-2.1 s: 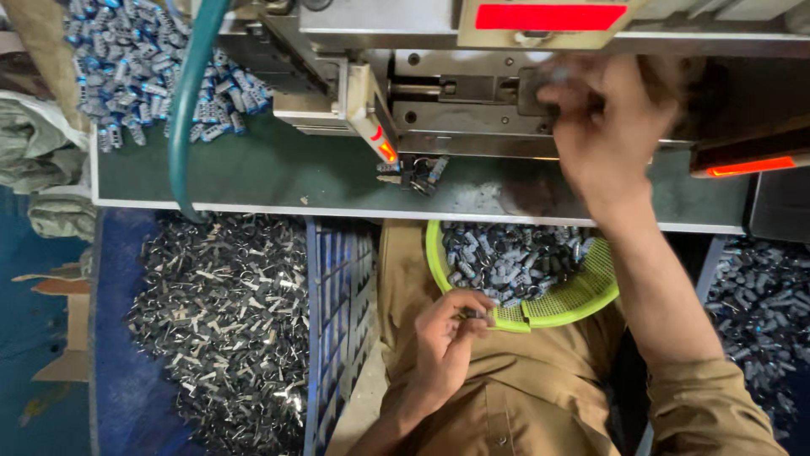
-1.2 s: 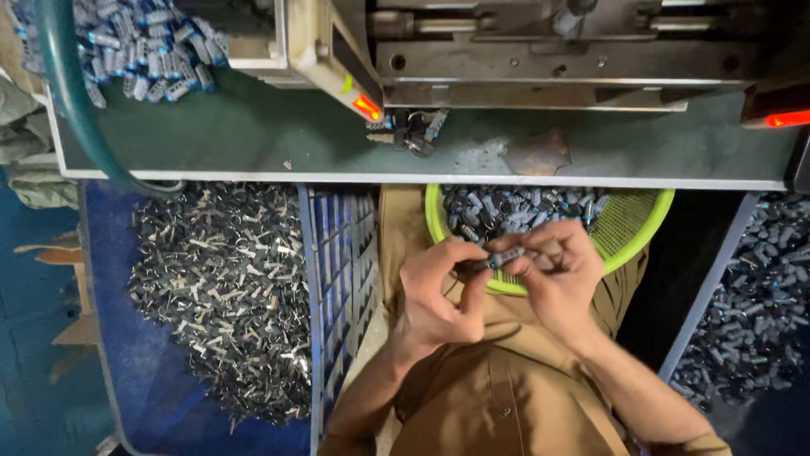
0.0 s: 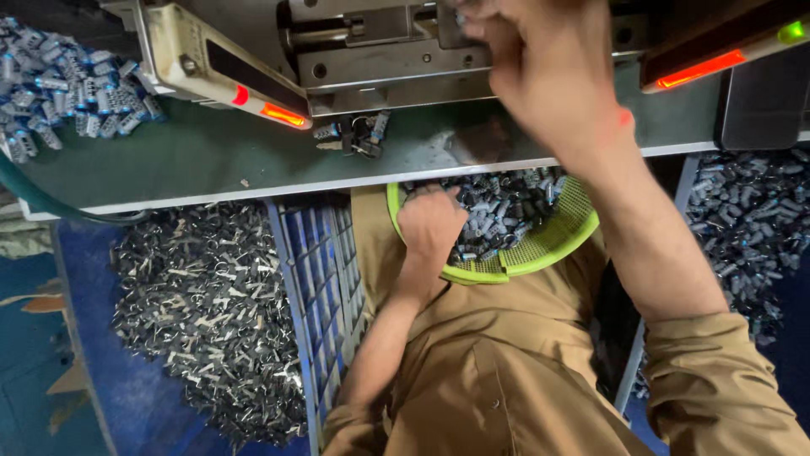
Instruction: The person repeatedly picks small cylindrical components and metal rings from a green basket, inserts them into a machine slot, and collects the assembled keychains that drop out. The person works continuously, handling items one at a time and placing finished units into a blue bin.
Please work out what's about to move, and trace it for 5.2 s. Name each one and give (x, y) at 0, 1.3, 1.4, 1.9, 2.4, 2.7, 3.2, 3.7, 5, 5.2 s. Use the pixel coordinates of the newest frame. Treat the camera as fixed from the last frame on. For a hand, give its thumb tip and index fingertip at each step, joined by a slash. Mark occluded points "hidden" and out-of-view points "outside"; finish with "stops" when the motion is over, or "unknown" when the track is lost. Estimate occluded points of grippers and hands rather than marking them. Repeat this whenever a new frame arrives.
grey lock cylinder with blue cap: hidden (489, 235) (503, 234) (533, 216) (521, 169) (470, 2) hidden hidden hidden hidden
black-headed keys on a ring: hidden (459, 243) (460, 243) (463, 264) hidden hidden hidden hidden hidden hidden
grey lock cylinder with blue cap: hidden hidden hidden hidden (454, 256) (442, 254) (466, 243) (504, 227) hidden hidden
black-headed keys on a ring: hidden hidden hidden hidden (433, 250) (416, 250) (428, 253) (446, 270) hidden hidden
left hand: (455, 187)/(438, 198) (475, 238)/(471, 224) (481, 239)/(475, 225) (484, 257)/(474, 253) (437, 254)/(437, 244) (426, 250)/(423, 244) (427, 259)/(419, 249) (464, 265)/(452, 254) (444, 268)/(434, 248) (446, 254)/(442, 234)
right hand: (525, 42)/(497, 16) (516, 227)/(507, 226) (518, 231)/(528, 221) (526, 222)/(542, 210) (513, 168)/(551, 164) outside/(491, 3) (478, 240)/(474, 228) (502, 223)/(524, 216) (473, 254)/(480, 240) (465, 250)/(481, 233)

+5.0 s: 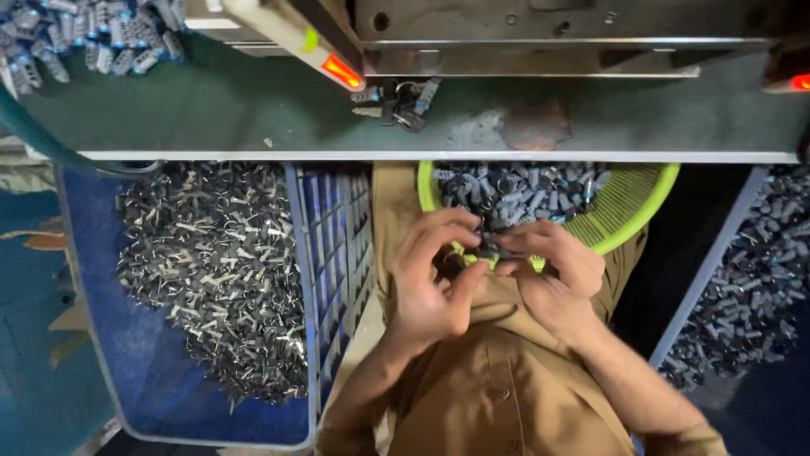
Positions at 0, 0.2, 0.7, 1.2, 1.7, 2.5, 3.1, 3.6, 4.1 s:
grey lock cylinder with blue cap: (504, 250) (509, 244) (629, 20) hidden hidden hidden hidden hidden hidden
grey lock cylinder with blue cap: hidden hidden hidden hidden (494, 248) (532, 110) outside hidden hidden
black-headed keys on a ring: hidden hidden hidden (435, 287) (454, 256) hidden hidden hidden hidden
black-headed keys on a ring: hidden hidden hidden hidden hidden hidden hidden (499, 234) (471, 254)
left hand: (478, 266)/(470, 244) (482, 251)/(482, 231) (425, 273)/(445, 287) (463, 300)/(459, 303) (480, 254)/(472, 242) (453, 246)/(451, 236) (491, 168)/(486, 163) (510, 249)/(507, 223) (499, 243)/(503, 236)
right hand: (503, 250)/(516, 237) (496, 244)/(519, 230) (602, 22)/(645, 35) outside/(613, 9) (526, 245)/(528, 238) outside/(621, 4) (600, 162)/(587, 172) (533, 236)/(543, 226) (524, 235)/(546, 226)

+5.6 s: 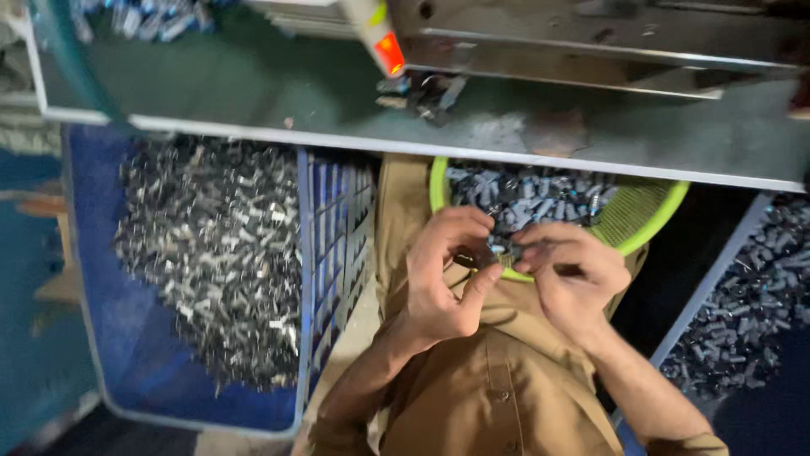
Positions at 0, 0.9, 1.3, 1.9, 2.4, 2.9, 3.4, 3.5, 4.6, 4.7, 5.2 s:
grey lock cylinder with blue cap: hidden hidden hidden (538, 234) (570, 204) (529, 206) (635, 233) (635, 238) hidden hidden hidden
black-headed keys on a ring: hidden hidden hidden (510, 249) (456, 261) (438, 249) hidden hidden hidden hidden hidden
grey lock cylinder with blue cap: hidden hidden hidden hidden hidden hidden hidden hidden (535, 297) (538, 302) (680, 125)
left hand: (495, 264)/(484, 246) (487, 238)/(482, 224) (479, 168)/(476, 170) (522, 245)/(518, 236) (479, 267)/(467, 240) (433, 251)/(441, 240) (487, 264)/(487, 270) (485, 269)/(486, 274) (519, 307)/(513, 291) (516, 315)/(513, 299) (493, 278)/(493, 268)

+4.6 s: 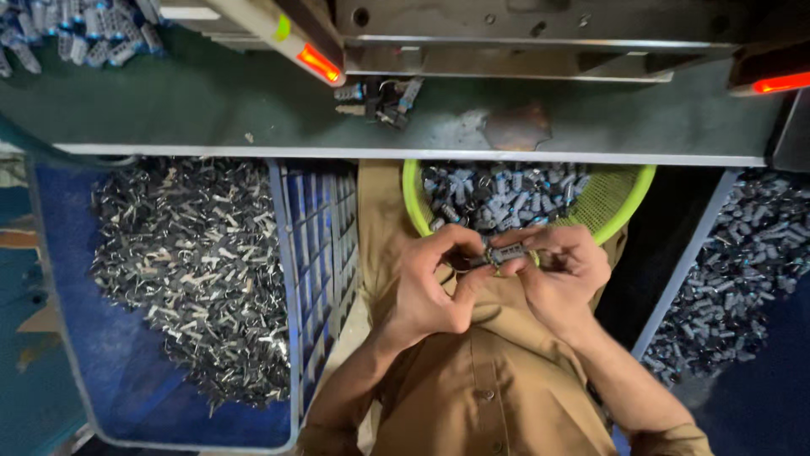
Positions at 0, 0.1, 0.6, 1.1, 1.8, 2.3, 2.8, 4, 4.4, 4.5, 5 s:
grey lock cylinder with blue cap: (506, 253) (508, 257) (617, 52) hidden hidden hidden hidden hidden hidden hidden hidden
grey lock cylinder with blue cap: hidden hidden hidden hidden (528, 252) (613, 67) hidden hidden hidden hidden hidden
left hand: (488, 262)/(480, 245) (486, 269)/(481, 253) (466, 242)/(466, 233) (491, 208)/(504, 200) (505, 262)/(504, 245) (453, 248)/(463, 256) (429, 273)/(453, 279) (475, 261)/(480, 233) (476, 193)/(485, 180) (482, 207)/(491, 198) (499, 248)/(502, 225)
right hand: (519, 249)/(540, 239) (510, 252)/(540, 244) (589, 100)/(617, 77) unknown

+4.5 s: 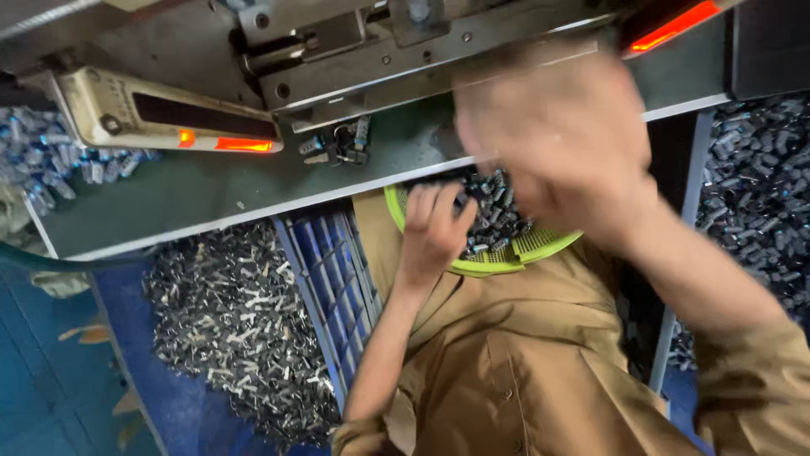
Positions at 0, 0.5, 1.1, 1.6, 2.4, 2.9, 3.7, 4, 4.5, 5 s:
grey lock cylinder with blue cap: hidden (495, 230) (520, 144) outside hidden hidden hidden hidden hidden hidden
black-headed keys on a ring: hidden (473, 243) (412, 252) hidden hidden hidden hidden hidden hidden hidden
grey lock cylinder with blue cap: hidden hidden hidden hidden hidden hidden (493, 177) outside outside outside
left hand: (465, 214)/(470, 203) (480, 250)/(479, 228) (434, 234)/(433, 229) (452, 230)/(464, 240) (437, 224)/(447, 228) (455, 221)/(468, 231) (436, 252)/(432, 241) (439, 244)/(449, 218) (501, 234)/(497, 231) (483, 207)/(470, 184)
right hand: (515, 156)/(491, 149) (513, 227)/(515, 215) (512, 130)/(553, 101) (459, 9)/outside outside (511, 137)/(479, 116) (494, 182)/(513, 164) outside outside (509, 195)/(502, 181)

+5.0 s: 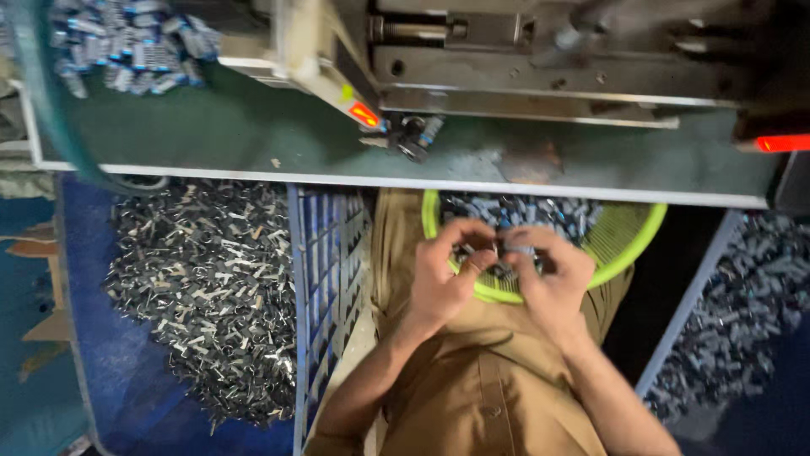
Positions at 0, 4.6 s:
right hand: (516, 249)/(516, 237) (549, 269)/(554, 263)

